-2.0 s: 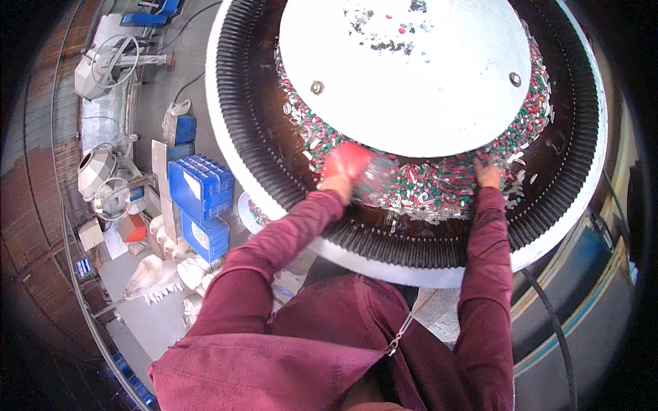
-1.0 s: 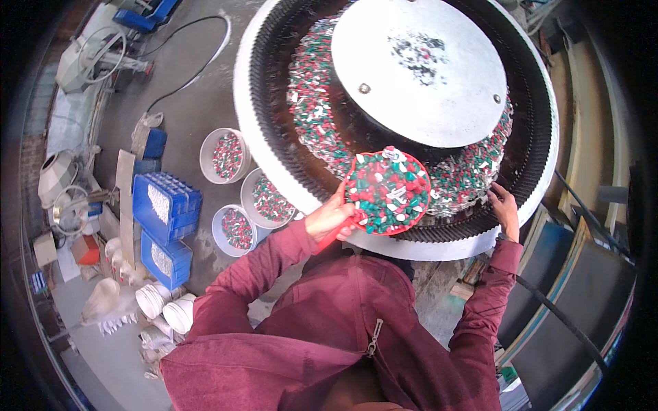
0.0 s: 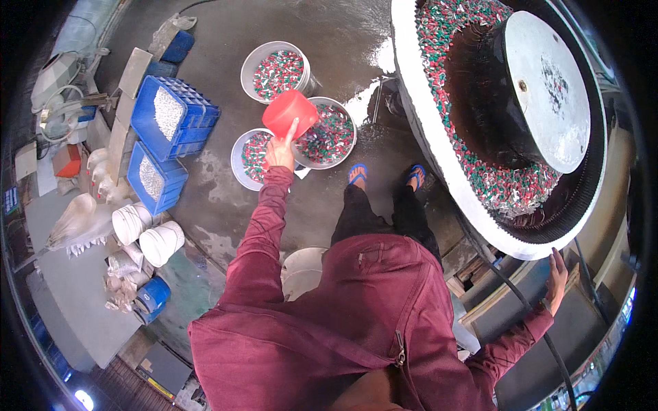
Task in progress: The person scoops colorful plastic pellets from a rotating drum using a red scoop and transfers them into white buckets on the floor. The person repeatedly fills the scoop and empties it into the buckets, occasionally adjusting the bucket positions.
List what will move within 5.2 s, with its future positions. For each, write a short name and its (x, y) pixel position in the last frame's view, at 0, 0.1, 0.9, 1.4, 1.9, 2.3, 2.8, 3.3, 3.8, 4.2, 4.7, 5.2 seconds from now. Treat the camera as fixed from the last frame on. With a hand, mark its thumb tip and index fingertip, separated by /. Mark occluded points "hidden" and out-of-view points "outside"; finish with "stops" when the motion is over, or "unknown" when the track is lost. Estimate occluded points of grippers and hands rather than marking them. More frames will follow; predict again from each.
red plastic scoop: (290, 114) (285, 113) (452, 9) (430, 109) (485, 187) (500, 183) (400, 122) (290, 119) (288, 115) (421, 13) (406, 15) (461, 151)
left hand: (284, 145)/(296, 121) (282, 149)/(293, 125) (430, 8)/outside (422, 127)/(425, 98) (484, 182)/(480, 166) (481, 187)/(478, 156) (374, 152)/(376, 139) (288, 153)/(284, 119) (294, 144)/(281, 120) (395, 37)/outside (412, 37)/(413, 24) (459, 173)/(451, 162)
right hand: (552, 256)/(554, 249) (559, 261)/(561, 255) (541, 183)/(548, 180) (504, 176)/(507, 181) (513, 182)/(506, 179) (552, 223)/(555, 215) (563, 200)/(563, 189) (574, 198)/(575, 188) (583, 236)/(584, 228) (564, 225)/(567, 219) (545, 176)/(550, 171) (504, 173)/(505, 179)

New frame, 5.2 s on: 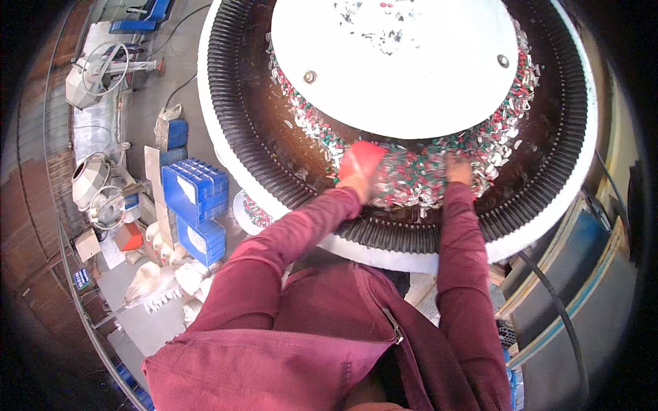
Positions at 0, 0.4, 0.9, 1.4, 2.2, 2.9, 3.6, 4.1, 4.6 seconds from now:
red plastic scoop: (362, 160) (421, 182) (337, 199) (168, 189) (183, 161) (175, 95) (278, 124) (402, 168) (377, 203)
left hand: (364, 186)/(355, 177) (398, 188)/(391, 165) (305, 211)/(317, 189) (171, 207)/(177, 210) (196, 174)/(183, 162) (171, 115)/(146, 96) (275, 142)/(268, 121) (398, 192)/(381, 163) (342, 217)/(355, 188)
right hand: (448, 150)/(460, 155) (441, 177)/(439, 170) (478, 224)/(501, 189) (400, 177)/(421, 144) (412, 238)/(449, 212) (463, 171)/(487, 155) (477, 143)/(492, 134) (410, 161)/(420, 162) (512, 202)/(505, 207)

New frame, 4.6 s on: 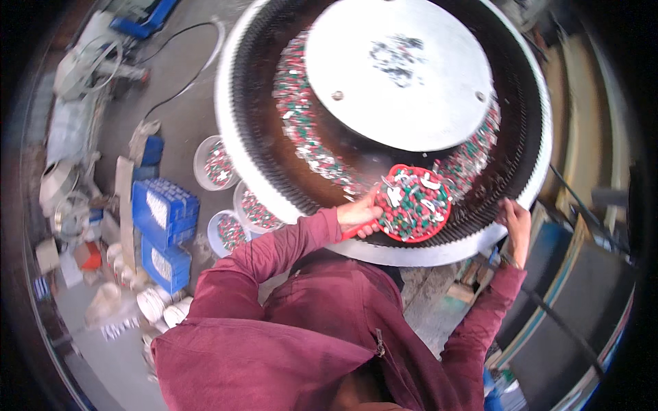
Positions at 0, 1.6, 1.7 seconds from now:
red plastic scoop: (411, 203) (185, 170) (185, 170)
left hand: (381, 216)/(389, 192) (190, 173)/(191, 176) (190, 171)/(193, 177)
right hand: (506, 198)/(500, 204) (485, 311)/(509, 310) (487, 322)/(513, 325)

